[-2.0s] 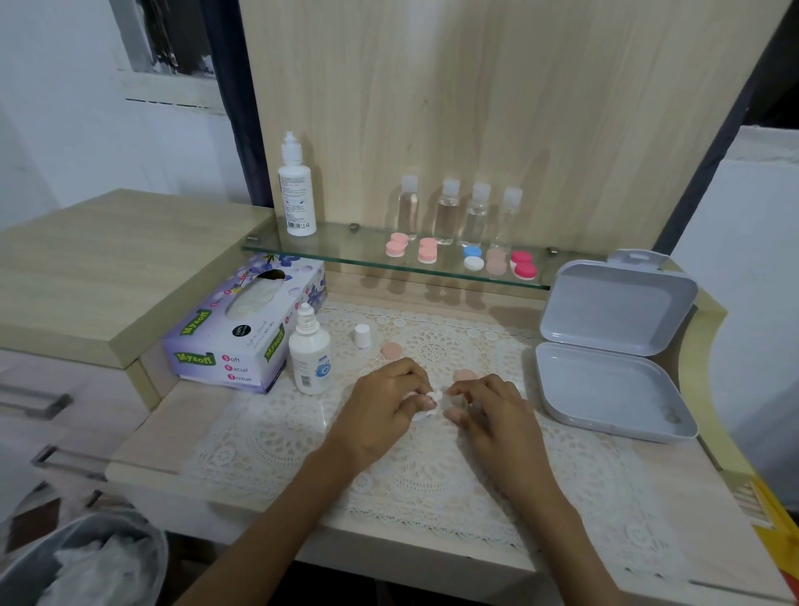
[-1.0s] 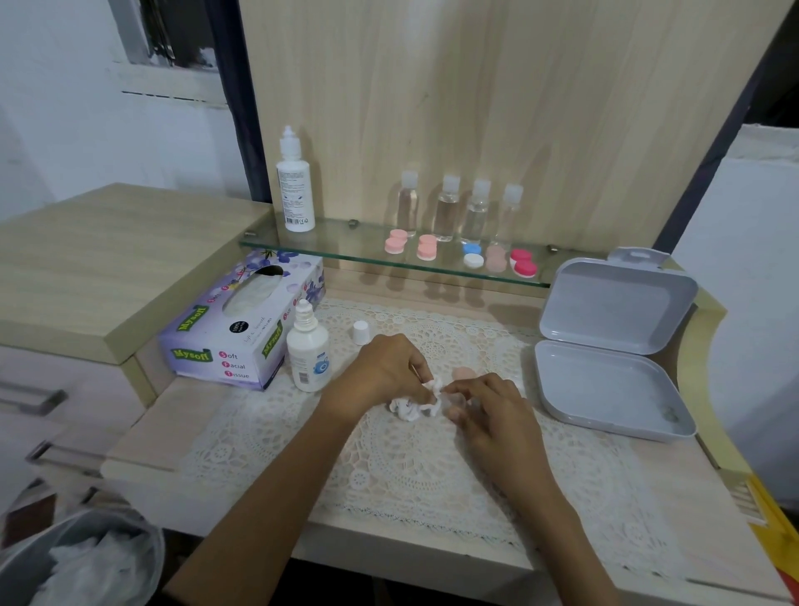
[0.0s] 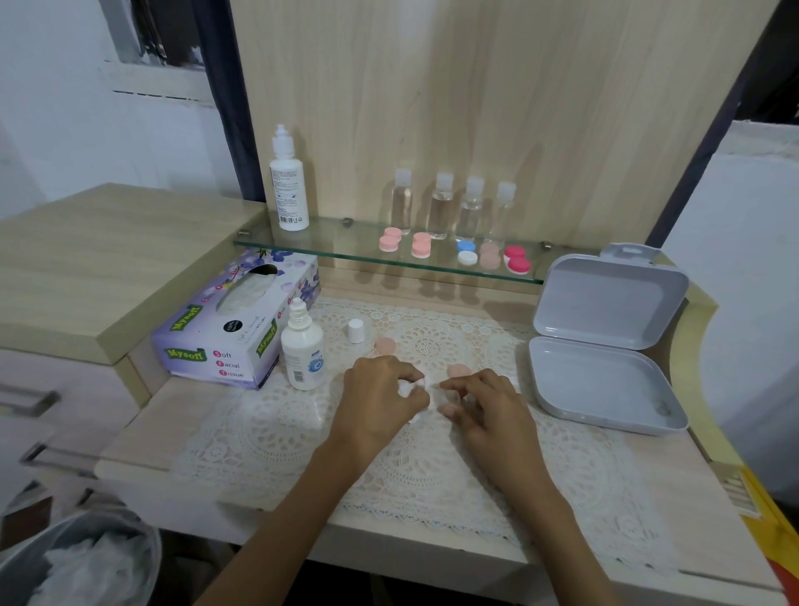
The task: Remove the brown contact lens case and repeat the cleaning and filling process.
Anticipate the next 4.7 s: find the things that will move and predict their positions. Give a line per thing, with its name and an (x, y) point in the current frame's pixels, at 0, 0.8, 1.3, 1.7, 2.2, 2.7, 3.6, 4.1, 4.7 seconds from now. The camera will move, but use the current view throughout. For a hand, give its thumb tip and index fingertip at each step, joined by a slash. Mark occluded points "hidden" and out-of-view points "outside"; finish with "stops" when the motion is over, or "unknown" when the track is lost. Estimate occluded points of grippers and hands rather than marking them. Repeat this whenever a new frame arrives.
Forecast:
crumpled white tissue: (412, 391) (420, 398) (421, 402) (424, 382) (432, 406) (470, 400) (463, 409) (459, 405) (457, 407)
clear contact lens case base: (441, 396) (444, 398) (444, 398) (436, 398) (426, 397) (416, 397) (424, 401) stops
left hand: (423, 387)/(428, 375) (424, 397)/(424, 391) (424, 398)/(419, 395) (430, 378)/(429, 363) (444, 400)/(442, 382) (429, 403)/(436, 378) (438, 412)/(437, 387) stops
right hand: (442, 403)/(440, 384) (439, 403)/(440, 383) (443, 403)/(442, 383) (440, 401)/(437, 380) (438, 398)/(434, 386) (485, 380)/(492, 385) (451, 413)/(447, 402) (449, 409)/(446, 405) (445, 407)/(443, 402)

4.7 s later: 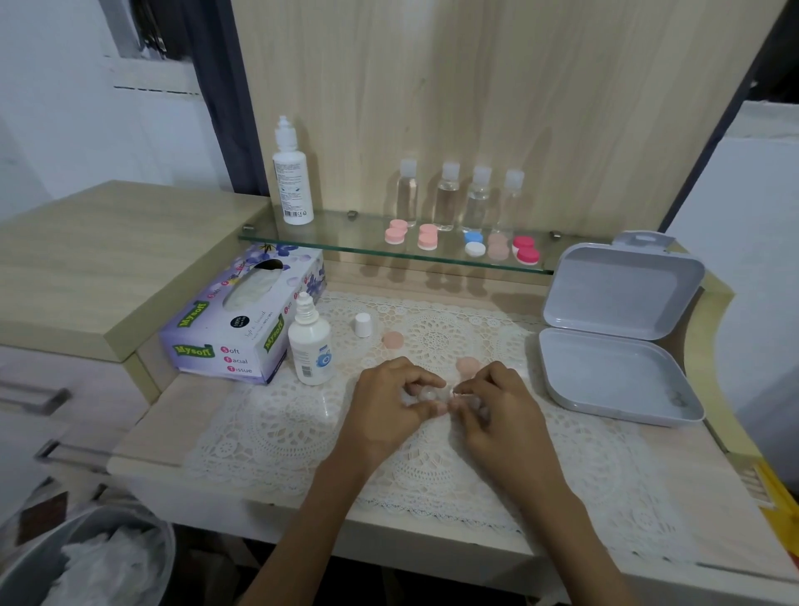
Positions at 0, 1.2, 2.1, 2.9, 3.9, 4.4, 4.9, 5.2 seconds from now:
crumpled white tissue: (467, 400) (469, 397) (477, 386) (457, 396) (450, 384) (432, 393) (423, 378) (412, 365)
clear contact lens case base: (436, 395) (439, 396) (446, 383) hidden (468, 384) (461, 388) (457, 379) (444, 393)
left hand: (450, 405)/(449, 382) (449, 408)/(451, 382) (448, 392)/(446, 360) (471, 411)/(457, 357) (447, 396)/(447, 361) (442, 393)/(432, 380) (428, 372)/(423, 361) (410, 361)/(409, 341)
right hand: (455, 401)/(453, 395) (456, 396)/(449, 373) (458, 386)/(450, 394) (471, 381)/(457, 371) (461, 381)/(453, 370) (450, 394)/(450, 366) (471, 375)/(463, 379) (462, 387)/(449, 384)

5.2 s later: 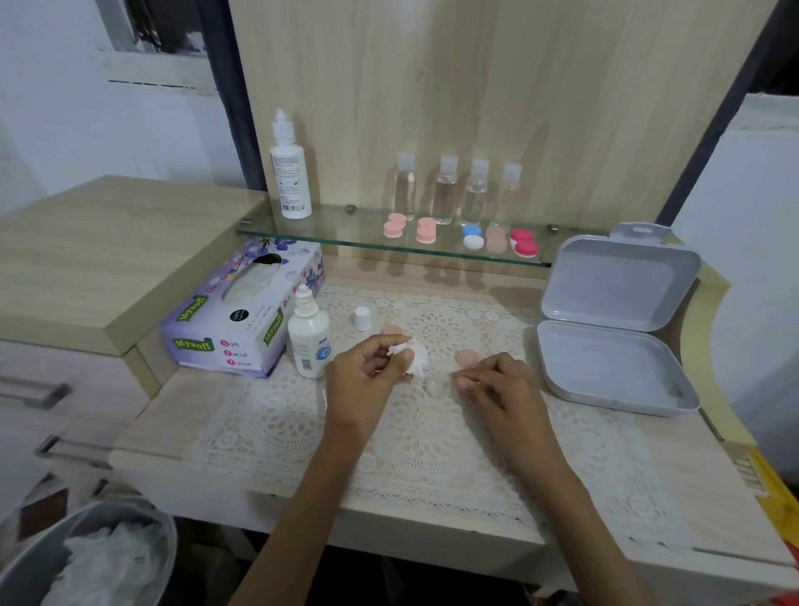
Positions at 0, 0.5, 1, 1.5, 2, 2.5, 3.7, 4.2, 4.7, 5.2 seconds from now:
crumpled white tissue: (411, 357) (411, 358) (409, 358) (335, 391) (87, 448) outside hidden hidden hidden hidden
left hand: (409, 354)/(408, 334) (404, 360)/(408, 338) (397, 356)/(406, 334) (326, 385)/(328, 366) (76, 450)/(68, 431) outside outside (223, 413)/(244, 398) (426, 392)/(432, 368) (436, 396)/(442, 390)
right hand: (461, 379)/(448, 377) (447, 389)/(448, 374) (451, 382)/(448, 364) (420, 395)/(414, 380) (152, 457)/(147, 442) outside (14, 560)/outside (279, 427)/(263, 415) (449, 402)/(453, 375) (454, 397)/(456, 379)

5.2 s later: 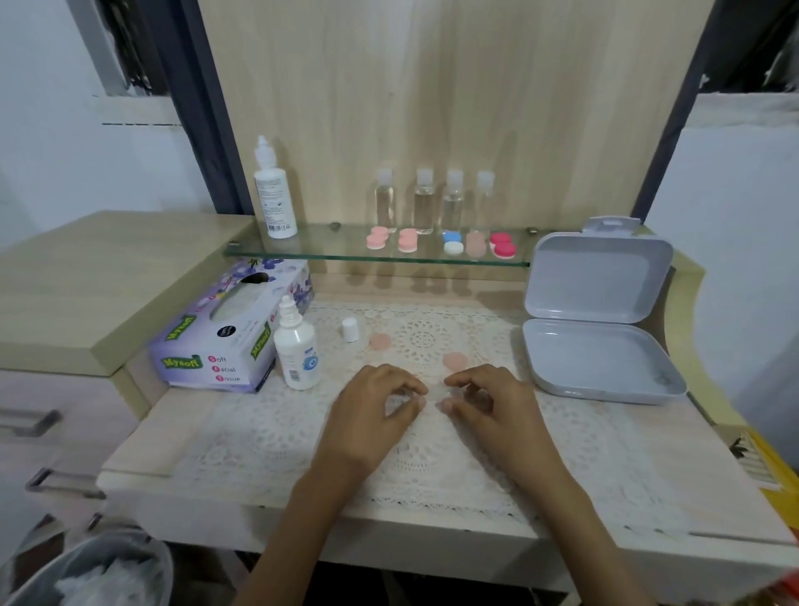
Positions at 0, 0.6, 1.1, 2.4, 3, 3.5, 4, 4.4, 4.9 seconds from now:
small white solution bottle: (297, 347) (298, 345) (362, 373) (370, 379) (370, 379) (387, 376) (393, 372) (398, 368) (403, 367)
left hand: (424, 398)/(429, 391) (320, 358)/(294, 325) (367, 396)/(368, 341) (365, 394)/(376, 347) (366, 395)/(379, 345) (384, 394)/(398, 346) (383, 380)/(408, 341) stops

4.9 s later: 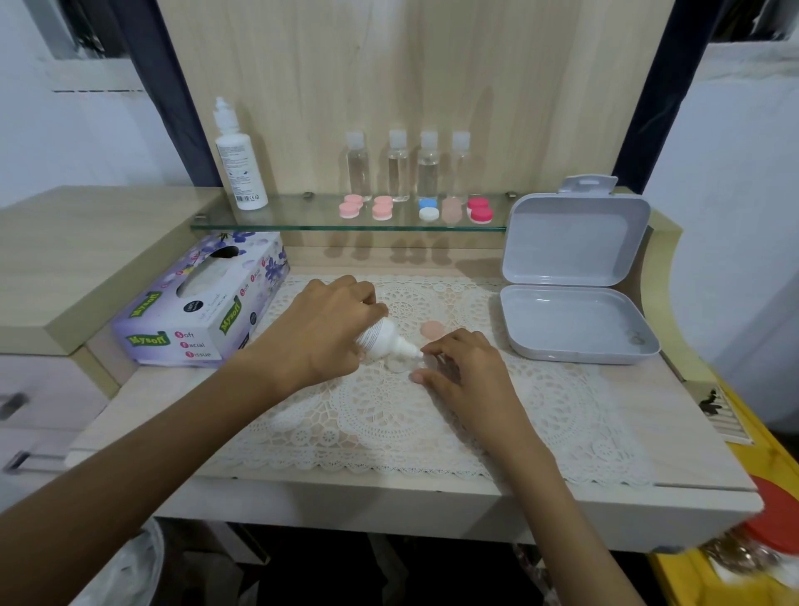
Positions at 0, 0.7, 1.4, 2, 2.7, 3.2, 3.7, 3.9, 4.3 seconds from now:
small white solution bottle: (378, 337) (378, 338) (370, 344) (292, 327) (259, 330) stops
pinkish-brown lens case cap: (355, 312) (355, 312) (355, 312) (355, 312) (355, 312) (361, 324) (367, 336) (369, 341) (390, 357)
left hand: (357, 344)/(382, 312) (353, 346)/(380, 315) (361, 361)/(376, 314) (312, 338)/(290, 305) (276, 357)/(237, 316) (351, 347)/(379, 316) (364, 323)/(369, 311) (375, 334)/(375, 326) (403, 360)/(401, 343)

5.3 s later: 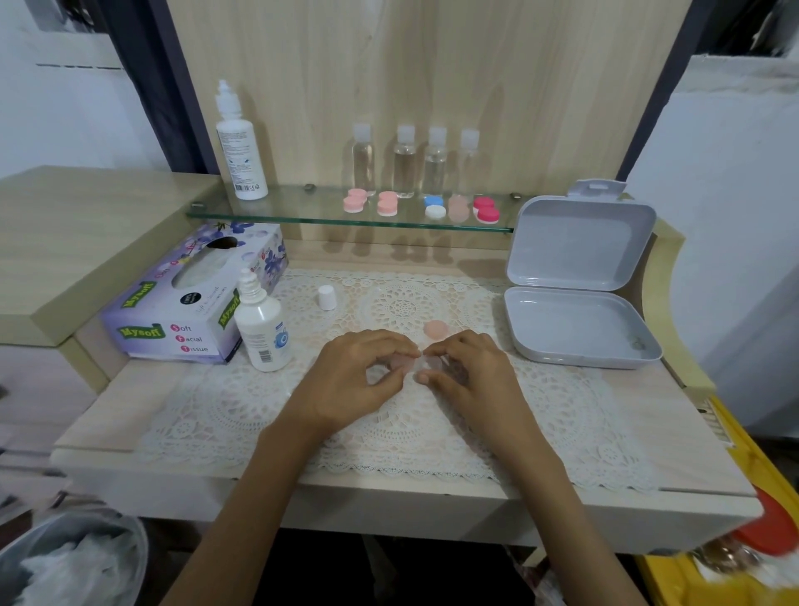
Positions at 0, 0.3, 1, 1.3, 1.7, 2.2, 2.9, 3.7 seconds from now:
right hand: (415, 371)/(422, 348) (415, 370)/(421, 348) (417, 371)/(421, 347) (417, 370)/(421, 348) (417, 371)/(420, 348) (416, 372)/(421, 349) (417, 372)/(422, 349) (435, 336)/(424, 322)

